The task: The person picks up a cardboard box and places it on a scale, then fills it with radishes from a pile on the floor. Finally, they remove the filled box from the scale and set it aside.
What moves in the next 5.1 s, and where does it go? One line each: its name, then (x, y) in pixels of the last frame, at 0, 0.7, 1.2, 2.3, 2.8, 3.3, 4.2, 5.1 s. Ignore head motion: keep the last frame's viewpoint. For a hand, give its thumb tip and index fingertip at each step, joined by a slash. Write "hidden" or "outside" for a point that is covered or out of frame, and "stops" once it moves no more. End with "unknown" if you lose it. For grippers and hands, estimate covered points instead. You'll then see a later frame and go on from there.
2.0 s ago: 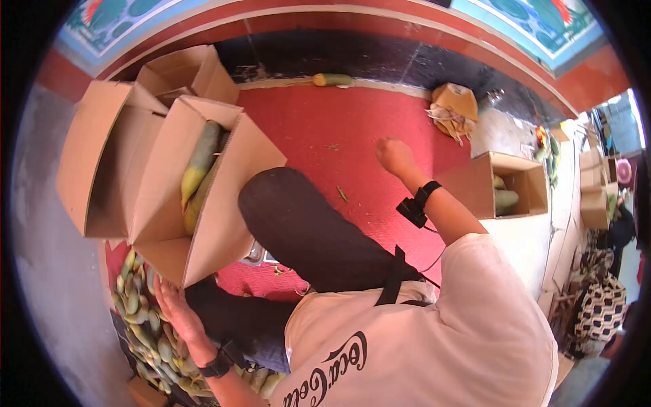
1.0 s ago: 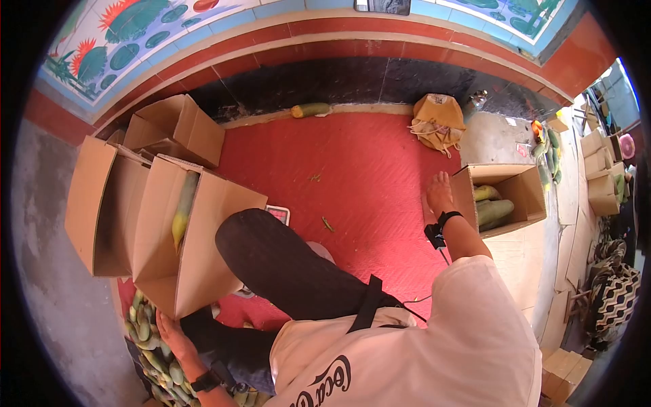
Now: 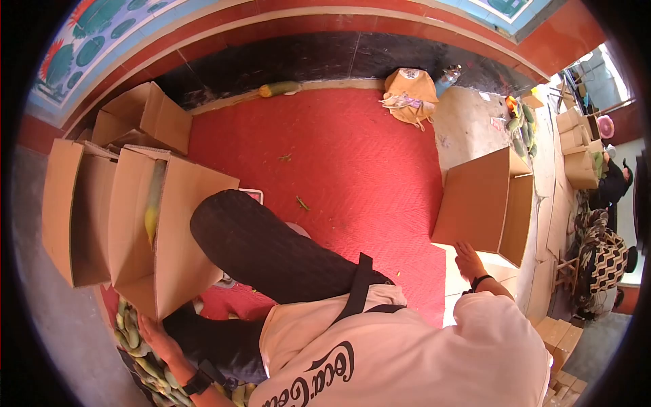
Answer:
cardboard box of radishes: (165, 226) (164, 226) (166, 221) (393, 172) (386, 158) (370, 202) stops
cardboard box of radishes: (483, 207) (479, 250) stops
left hand: (140, 318)/(139, 309) (137, 306)/(141, 299) (154, 301)/(159, 307) (339, 209)/(335, 223) (166, 272)/(174, 274) (180, 324)/(160, 318) (186, 343)/(167, 339) (187, 332)/(169, 329)
right hand: (458, 263)/(459, 257) (183, 138)/(201, 131) (164, 147)/(169, 143) (451, 157)/(458, 155) (419, 92)/(422, 92) (322, 151)/(318, 142) (336, 201)/(336, 195) (330, 213)/(326, 207)

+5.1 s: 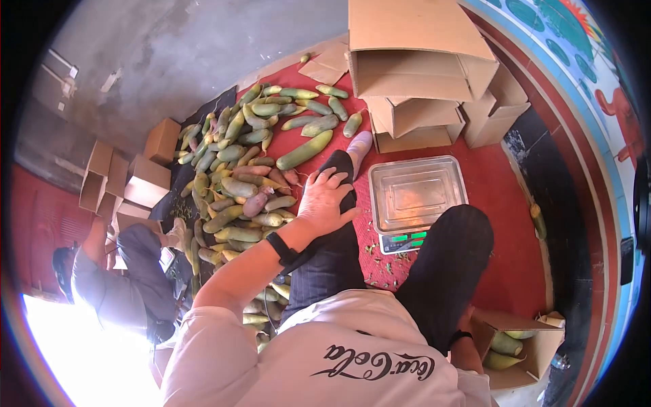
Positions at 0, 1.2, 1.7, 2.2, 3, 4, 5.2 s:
cardboard box of radishes: (514, 348) (514, 371) (509, 370) (512, 369) (496, 348) stops
large open cardboard box: (417, 49) (417, 49) (417, 49) (417, 49) (416, 44) (492, 121) (447, 164)
left hand: (354, 211)/(350, 188) (361, 205)/(361, 187) (355, 205)/(355, 188) (354, 206)/(351, 188) (344, 198)/(339, 184) (336, 195)/(330, 184) (337, 192)/(332, 183)
right hand: (452, 304)/(455, 298) (460, 356)/(462, 354) (506, 339)/(510, 335) (518, 337)/(522, 336) (476, 61)/(475, 42) (574, 90)/(576, 83) (475, 128)/(476, 118)

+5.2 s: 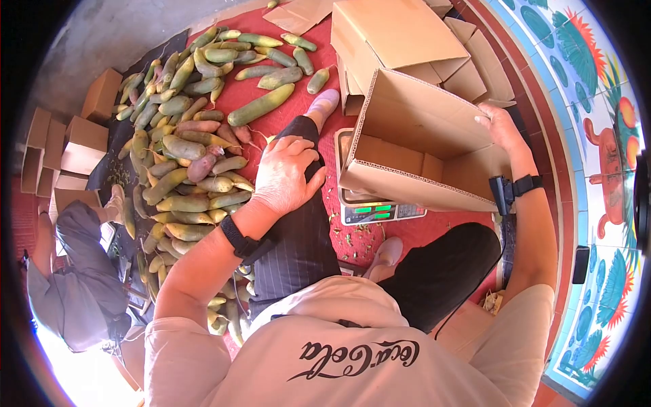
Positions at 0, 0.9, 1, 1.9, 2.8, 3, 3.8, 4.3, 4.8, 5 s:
large open cardboard box: (427, 142) (421, 142) (421, 141) (417, 150) (418, 143) stops
thick green radish: hidden hidden hidden hidden hidden hidden (211, 264) (206, 221) (349, 221) (385, 250)
left hand: (321, 169)/(315, 157) (324, 170)/(318, 159) (323, 170)/(318, 159) (310, 177)/(305, 154) (220, 265)/(209, 262) (222, 272)/(220, 276) (235, 270)/(225, 260) (195, 229)/(207, 227) (299, 279)/(321, 259) (348, 298)/(369, 264)
right hand: (475, 119)/(476, 109) (462, 113)/(459, 92) (463, 117)/(459, 90) (456, 192)/(457, 181) (489, 219)/(493, 208) (492, 219)/(495, 210) (489, 218)/(491, 210) (489, 216)/(490, 208) (442, 265)/(468, 227) (417, 283)/(428, 246)

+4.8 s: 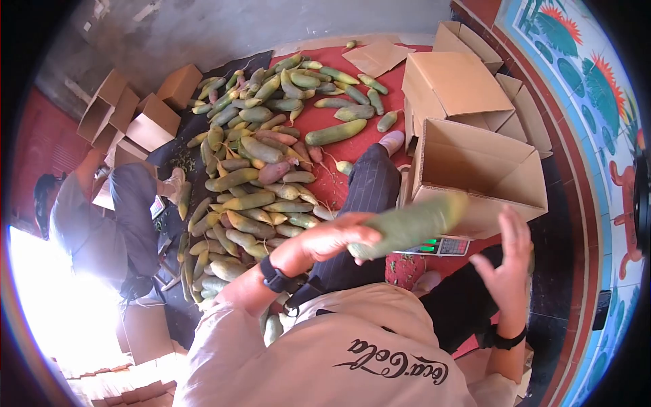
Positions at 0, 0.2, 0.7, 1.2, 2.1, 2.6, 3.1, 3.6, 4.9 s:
thick green radish: (409, 225) (432, 258) (499, 179) (463, 193) (466, 207) stops
long large green radish: (336, 133) (336, 133) (336, 133) (336, 133) (336, 133) (336, 133) (338, 131) (347, 146) (342, 184)
left hand: (380, 234)/(391, 235) (414, 256)/(425, 248) (422, 215)/(429, 179) (418, 219)/(428, 190) (410, 206)/(422, 171) (308, 161)/(305, 152) (320, 141)/(311, 129) (332, 166)/(324, 153) (333, 193)/(332, 201)
right hand: (482, 255)/(502, 214) (460, 275)/(472, 236) (517, 200)/(529, 170) (473, 195)/(480, 177) (493, 201)/(492, 195) (524, 241)/(528, 229) (522, 242)/(526, 236) (522, 245)/(528, 237) (520, 242)/(523, 237)

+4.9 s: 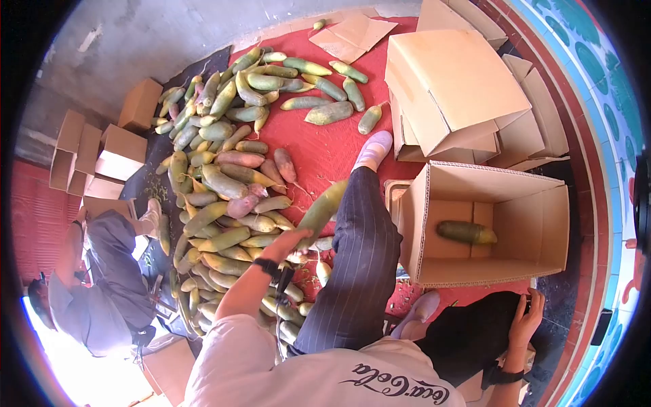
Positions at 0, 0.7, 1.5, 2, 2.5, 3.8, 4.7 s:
long large green radish: (321, 212) (279, 234) (441, 338) (505, 258) (485, 223) (489, 216) (489, 216)
left hand: (310, 231)/(311, 237) (246, 278)/(253, 268) (390, 366)/(398, 325) (404, 321)/(416, 274) (402, 306)/(419, 290) (274, 304)/(283, 299) (279, 186)/(281, 181)
right hand: (527, 297)/(530, 289) (526, 304)/(532, 299) (503, 349)/(520, 326) (541, 314)/(573, 287) (514, 248)/(522, 219) (514, 321)/(525, 312) (532, 329)/(535, 326)

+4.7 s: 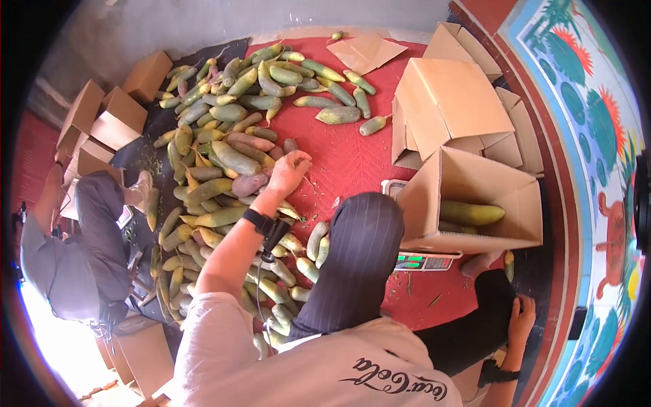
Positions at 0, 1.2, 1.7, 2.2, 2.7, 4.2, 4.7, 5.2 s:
short green radish with root tail: (373, 125) (373, 125) (373, 125) (376, 129) (288, 176) hidden hidden (281, 184)
slender green radish: (316, 102) (316, 102) (316, 102) (316, 102) (316, 102) (320, 103) (314, 121) hidden
left hand: (306, 161)/(307, 158) (342, 136)/(335, 122) (300, 191)/(303, 181) (369, 137)/(365, 129) (297, 188)/(298, 180) (329, 115)/(333, 100) (327, 124)/(331, 118) (279, 238)/(278, 235)
right hand: (519, 301)/(521, 299) (532, 272)/(545, 268) (521, 296)/(532, 297) (534, 292)/(548, 284) (529, 274)/(542, 269) (532, 314)/(538, 310) unknown

